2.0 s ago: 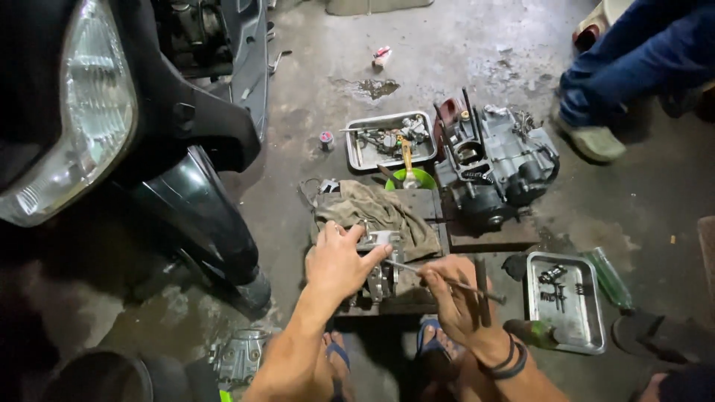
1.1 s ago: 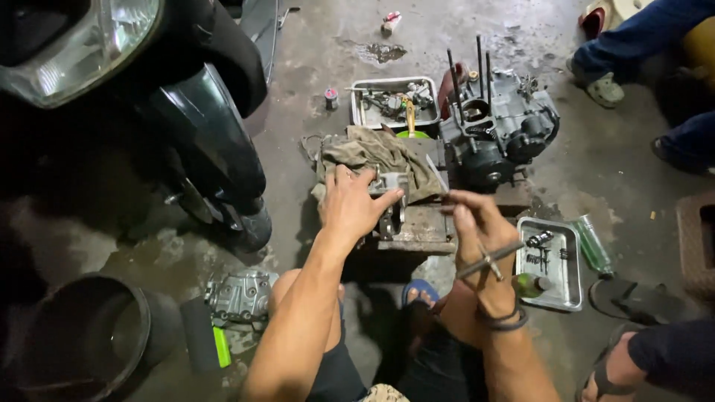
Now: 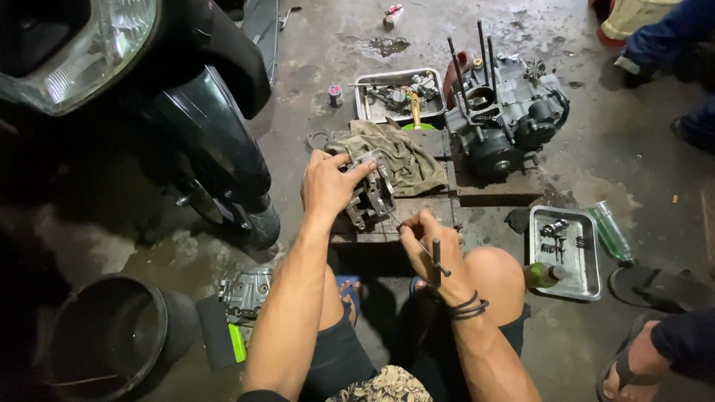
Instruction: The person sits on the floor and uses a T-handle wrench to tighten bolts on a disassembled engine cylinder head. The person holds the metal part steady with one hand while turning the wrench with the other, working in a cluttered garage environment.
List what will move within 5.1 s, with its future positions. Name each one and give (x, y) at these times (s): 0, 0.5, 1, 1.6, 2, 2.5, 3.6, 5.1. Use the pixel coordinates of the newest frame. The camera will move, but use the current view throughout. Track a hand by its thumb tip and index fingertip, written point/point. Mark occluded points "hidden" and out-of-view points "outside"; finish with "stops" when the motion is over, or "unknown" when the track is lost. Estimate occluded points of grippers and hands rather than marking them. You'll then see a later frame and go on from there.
metal T-handle wrench: (422, 249) (419, 237) (419, 233) (424, 235) (414, 234) (416, 237) (411, 244) (408, 240)

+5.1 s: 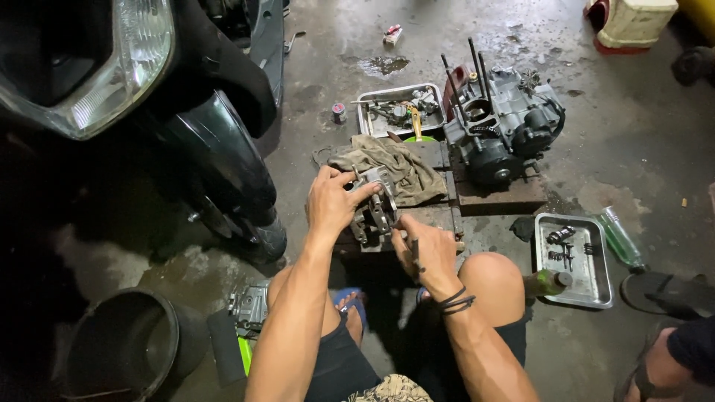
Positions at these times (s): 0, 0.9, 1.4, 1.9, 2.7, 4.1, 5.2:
metal T-handle wrench: (409, 248) (411, 252) (413, 253) (419, 252) (422, 251) (404, 282) (413, 282)
silver engine cylinder head: (371, 205) (369, 205) (367, 212) (370, 208) (373, 203) (356, 229) (359, 232)
left hand: (379, 190)/(360, 181) (370, 188)/(353, 188) (367, 207)/(349, 198) (365, 195)/(346, 194) (368, 183)/(346, 190) (352, 220)/(329, 218) (354, 224)/(334, 221)
right hand: (401, 232)/(404, 234) (399, 236)/(402, 237) (400, 235)/(403, 233) (405, 230)/(406, 229) (406, 232)/(409, 230) (390, 262)/(396, 264) (392, 260)/(398, 265)

